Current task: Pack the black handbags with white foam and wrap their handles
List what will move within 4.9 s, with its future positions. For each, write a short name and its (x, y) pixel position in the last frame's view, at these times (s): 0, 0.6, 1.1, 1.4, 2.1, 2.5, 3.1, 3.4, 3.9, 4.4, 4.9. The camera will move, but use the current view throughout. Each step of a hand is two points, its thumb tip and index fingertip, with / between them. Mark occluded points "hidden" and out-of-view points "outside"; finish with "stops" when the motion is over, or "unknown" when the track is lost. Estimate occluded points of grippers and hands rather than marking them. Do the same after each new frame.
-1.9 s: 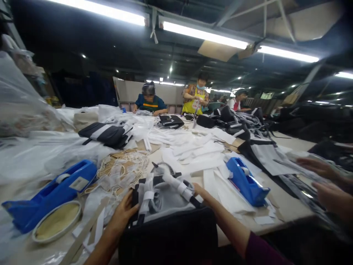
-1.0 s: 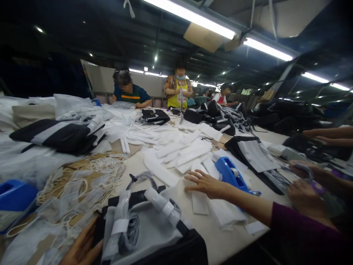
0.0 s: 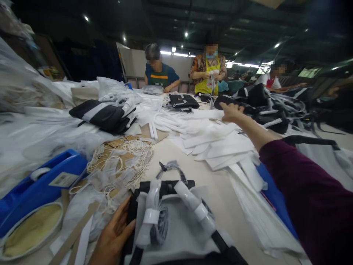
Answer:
black handbag: (176, 239) (184, 255) (197, 225) (193, 225) (191, 228) (192, 225) (187, 232) (185, 230) (183, 229) (188, 228) (188, 234)
white foam sheet: (208, 114) (230, 123) hidden hidden hidden hidden hidden hidden hidden hidden hidden
left hand: (137, 216)/(130, 197) (149, 216)/(140, 193) (157, 191)/(155, 180) (162, 198)/(159, 204) (161, 201)/(157, 208) (158, 203)/(152, 210) (140, 242)/(142, 233) (131, 258)/(133, 242) (141, 254)/(135, 241) (146, 248)/(141, 233) (156, 233)/(150, 214)
right hand: (227, 115)/(228, 104) (211, 198)/(207, 184) (228, 184)/(225, 173) (207, 209)/(199, 215) (183, 214)/(183, 221) (183, 216)/(183, 221) (191, 242)/(185, 228) (173, 255)/(170, 228) (169, 249)/(176, 241) (148, 259)/(155, 233) outside

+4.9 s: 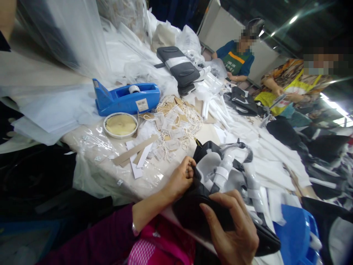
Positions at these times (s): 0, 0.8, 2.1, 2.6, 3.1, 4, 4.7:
left hand: (196, 183)/(195, 168) (197, 179)/(203, 174) (196, 207)/(196, 206) (196, 215)/(199, 218) (182, 213)/(194, 210) (181, 218)/(193, 214) (189, 226)/(201, 226)
right hand: (206, 204)/(211, 204) (204, 217)/(205, 207) (213, 213)/(219, 217) (210, 212)/(217, 216) (215, 221)/(222, 220) (207, 231)/(203, 231) (201, 227)/(205, 241)

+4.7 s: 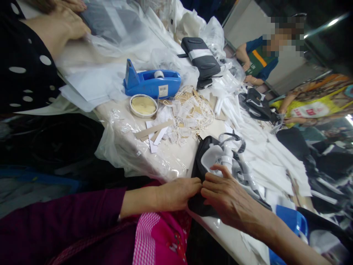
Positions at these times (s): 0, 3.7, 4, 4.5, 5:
black handbag: (221, 180) (245, 188) (227, 182) (232, 185) (230, 180)
right hand: (206, 196)/(208, 205) (250, 212)/(248, 214) (267, 224)/(268, 205) (254, 212)/(258, 199) (250, 211)/(254, 197)

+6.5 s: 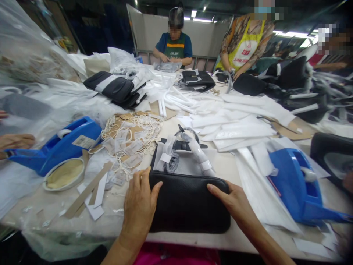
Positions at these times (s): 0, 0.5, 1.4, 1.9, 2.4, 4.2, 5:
narrow white foam strip: (164, 107) (164, 107) (164, 107) (164, 107) (164, 107) (176, 104) (231, 179)
left hand: (158, 181)/(150, 168) (179, 188)/(195, 177) (178, 188)/(195, 176) (168, 165)/(167, 156) (166, 155)/(162, 151) unknown
right hand: (209, 185)/(208, 186) (209, 175)/(223, 160) (207, 162)/(209, 149) (183, 176)/(175, 176) (184, 176)/(177, 178) (187, 109)/(187, 109) (269, 196)/(258, 190)

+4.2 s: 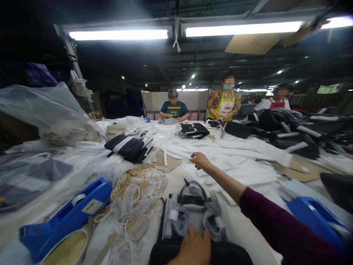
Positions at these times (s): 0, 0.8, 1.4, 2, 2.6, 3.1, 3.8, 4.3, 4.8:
black handbag: hidden outside outside outside outside outside outside (200, 264) outside
narrow white foam strip: (181, 154) (273, 256) (274, 257) (266, 253) hidden hidden hidden hidden hidden
right hand: (191, 160)/(191, 159) outside/(297, 264) (284, 252)/(274, 248) (274, 254)/(265, 252) (254, 259)/(242, 247) outside/(236, 237) outside/(242, 235) (232, 260)/(240, 237) (216, 264)/(206, 243)

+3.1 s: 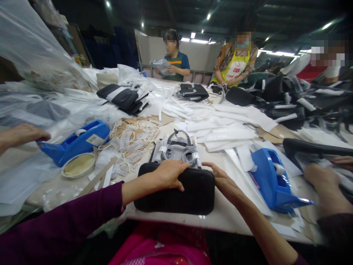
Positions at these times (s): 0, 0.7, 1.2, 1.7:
left hand: (182, 192)/(187, 172) (182, 190)/(182, 173) (184, 170)/(181, 171) (175, 169)/(183, 164)
right hand: (206, 176)/(202, 165) (195, 178)/(207, 164) (195, 175)/(205, 165) (184, 174)/(179, 164)

